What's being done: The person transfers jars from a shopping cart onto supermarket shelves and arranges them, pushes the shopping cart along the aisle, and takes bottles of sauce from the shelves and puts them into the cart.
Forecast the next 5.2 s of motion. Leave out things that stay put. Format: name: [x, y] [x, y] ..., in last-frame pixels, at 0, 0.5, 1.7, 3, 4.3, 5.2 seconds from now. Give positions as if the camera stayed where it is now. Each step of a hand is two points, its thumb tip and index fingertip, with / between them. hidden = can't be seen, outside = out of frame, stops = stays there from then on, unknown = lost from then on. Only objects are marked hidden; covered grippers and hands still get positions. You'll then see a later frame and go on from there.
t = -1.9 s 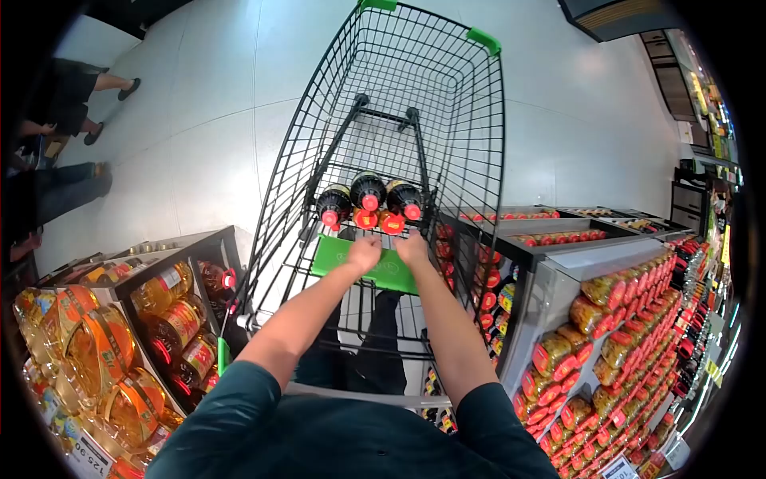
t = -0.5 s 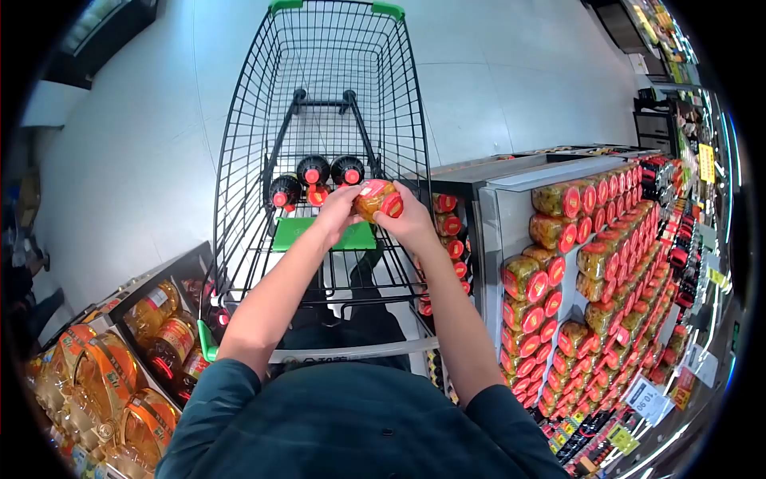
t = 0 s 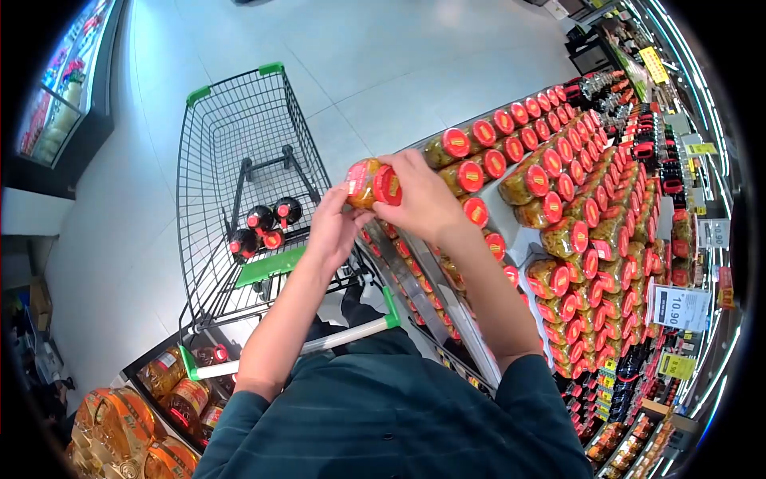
red-lidded jar of pickled peppers: [372, 184] [434, 194] [409, 171] stops
red-lidded jar of pickled peppers: [273, 238] [273, 238] [273, 238] [269, 238] [294, 230] [286, 220]
left hand: [346, 184]/[357, 181] [421, 207]/[425, 197] [307, 228]/[311, 220] [275, 247]/[269, 244] [289, 236]/[283, 236] [264, 207]/[279, 204]
right hand: [381, 203]/[385, 161] [449, 198]/[437, 185] [419, 179]/[399, 153] [306, 244]/[307, 236] [293, 236]/[307, 231] [291, 237]/[299, 204]

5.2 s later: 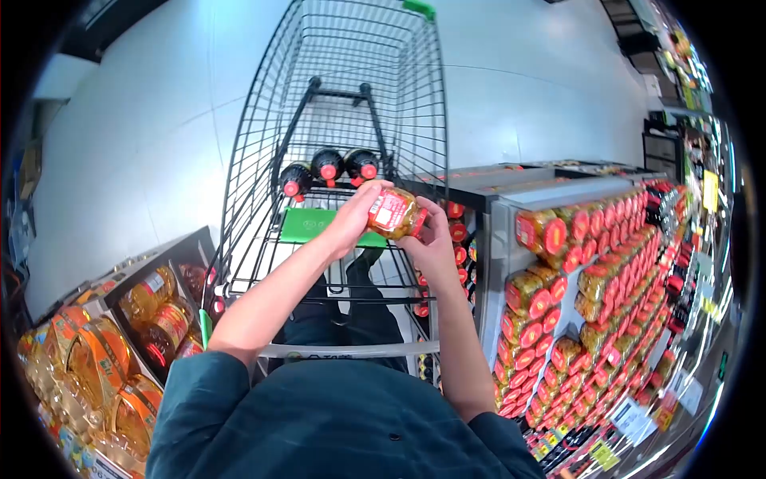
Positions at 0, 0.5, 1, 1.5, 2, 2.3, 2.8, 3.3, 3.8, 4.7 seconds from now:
red-lidded jar of pickled peppers: [395, 212] [546, 315] [574, 332] [569, 305] [567, 292] [567, 289] [577, 308] [568, 305] [564, 302] hidden
left hand: [375, 185]/[391, 186] [521, 265]/[527, 270] [555, 261]/[547, 291] [536, 279]/[532, 268] [537, 270]/[531, 244] [531, 257]/[519, 221] [517, 290]/[519, 269] [514, 296]/[517, 274] [517, 302]/[520, 285] [521, 275]/[521, 257]
right hand: [399, 239]/[418, 201] [550, 299]/[556, 277] [568, 326]/[582, 292] [563, 297]/[580, 279] [564, 284]/[582, 267] [563, 282]/[583, 265] [564, 285]/[583, 268] [554, 284]/[574, 267] [547, 282]/[566, 265] [541, 263]/[550, 254]

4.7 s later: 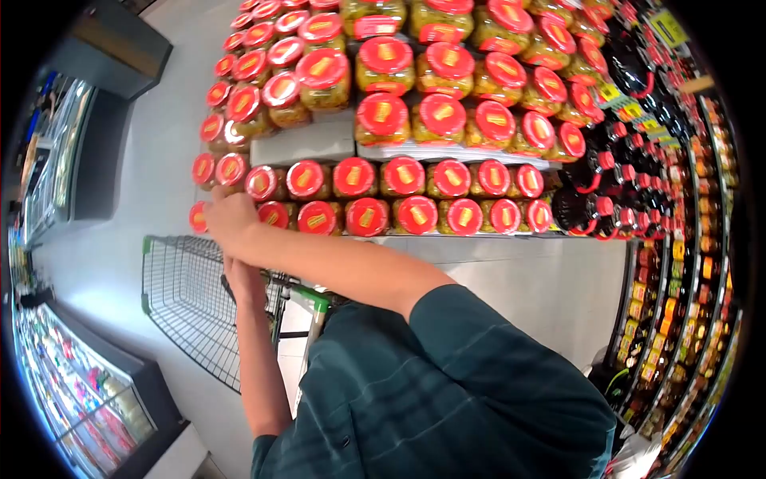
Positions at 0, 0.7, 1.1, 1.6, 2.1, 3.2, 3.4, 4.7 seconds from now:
left hand: [244, 239]/[243, 226] [210, 227]/[187, 208] [214, 228]/[201, 201] [215, 238]/[204, 207] [206, 231]/[207, 208] [210, 225]/[192, 202] [212, 227]/[192, 204] [252, 243]/[218, 237]
right hand: [226, 226]/[223, 210] [225, 234]/[218, 205] [223, 239]/[213, 208] [231, 239]/[206, 233] [239, 230]/[212, 233] [226, 238]/[216, 210] [223, 239]/[220, 208] [292, 288]/[277, 258]

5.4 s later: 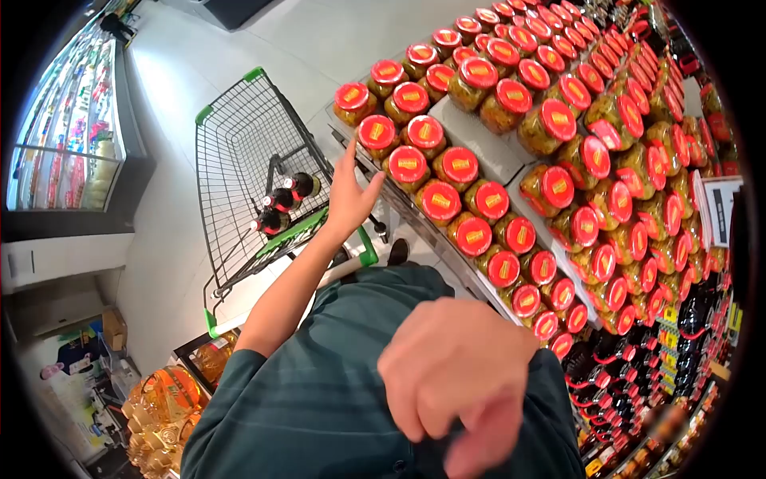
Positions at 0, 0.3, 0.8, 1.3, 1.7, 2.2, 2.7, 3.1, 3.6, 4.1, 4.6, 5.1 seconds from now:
black wire shopping cart with green trim: [263, 194] [263, 194] [263, 194] [263, 194] [263, 194] [263, 194] [269, 194] [273, 189] [261, 163] [265, 125] [280, 92] [299, 69]
left hand: [384, 177]/[352, 139] [399, 197]/[364, 157] [333, 127]/[314, 118] [338, 96]/[337, 97] [343, 97]/[341, 93] [307, 127]/[303, 117] [243, 302]/[235, 295] [238, 293]/[241, 291] [203, 250]/[203, 259] [175, 195]/[175, 205] [178, 139]/[174, 150] [193, 78]/[197, 66]
right hand: [405, 460]/[432, 417] outside [517, 305]/[521, 301] [538, 352]/[560, 351] [540, 348]/[557, 349] [556, 344]/[580, 347] [330, 271]/[319, 251] [295, 252]/[286, 227] [266, 216]/[266, 193] [241, 178]/[249, 157] [234, 140]/[249, 120] [249, 103]/[263, 91]

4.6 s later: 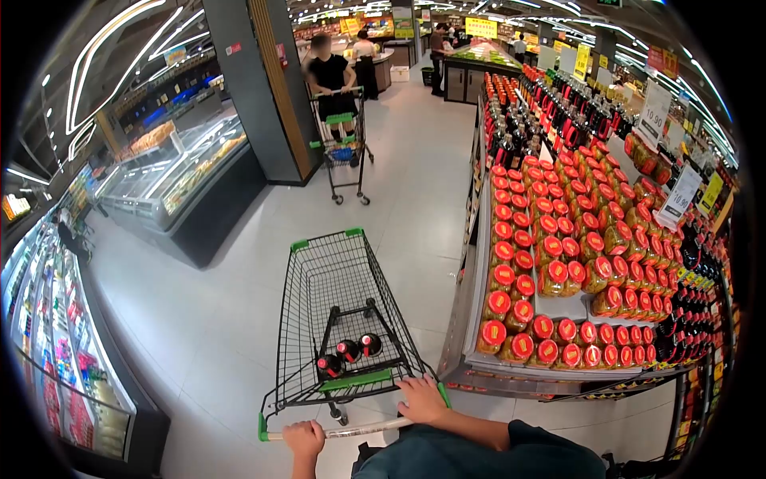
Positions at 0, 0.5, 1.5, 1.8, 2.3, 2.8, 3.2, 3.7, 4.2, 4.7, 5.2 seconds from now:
black wire shopping cart with green trim: [339, 329] [339, 296] [359, 267] [370, 253] [385, 236] [395, 228] [404, 219] [405, 200] [406, 182] [438, 156] [438, 156]
left hand: [312, 422]/[310, 432] [306, 362]/[299, 347] [313, 301]/[314, 296] [324, 284]/[325, 281] [340, 266]/[341, 264] [350, 251]/[350, 249] [355, 242]/[355, 239] [365, 221]/[365, 220] [368, 202]/[368, 202] [386, 172]/[392, 168] [493, 167]/[499, 162]
right hand: [399, 404]/[398, 382] [390, 368]/[391, 352] [396, 310]/[399, 308] [404, 293]/[407, 292] [417, 268]/[420, 270] [425, 252]/[427, 252] [422, 245]/[424, 251] [424, 224]/[426, 230] [421, 205]/[423, 209] [445, 192]/[458, 192] [480, 201]/[497, 206]

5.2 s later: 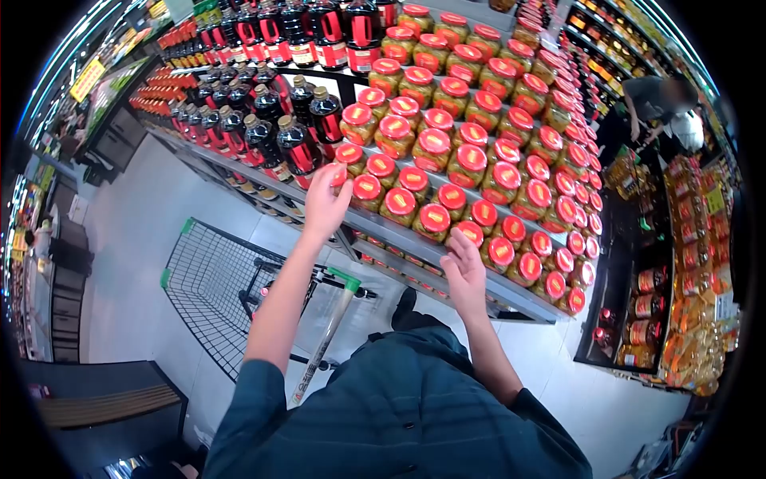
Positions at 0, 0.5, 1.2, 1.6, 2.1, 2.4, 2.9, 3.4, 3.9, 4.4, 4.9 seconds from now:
left hand: [349, 184]/[343, 166] [376, 120]/[361, 97] [371, 112]/[357, 96] [402, 129]/[394, 107] [401, 130]/[394, 108] [402, 129]/[393, 109] [402, 129]/[392, 108] [414, 137]/[404, 120] [418, 191]/[425, 172] [390, 211]/[387, 188] [321, 159]/[327, 163]
right hand: [444, 259]/[456, 232] [537, 208]/[568, 192] [525, 205]/[561, 189] [501, 198]/[519, 167] [502, 198]/[518, 168] [501, 197]/[517, 169] [499, 198]/[517, 169] [498, 197]/[523, 169] [450, 240]/[449, 218] [453, 240]/[452, 218] [599, 287]/[602, 288]

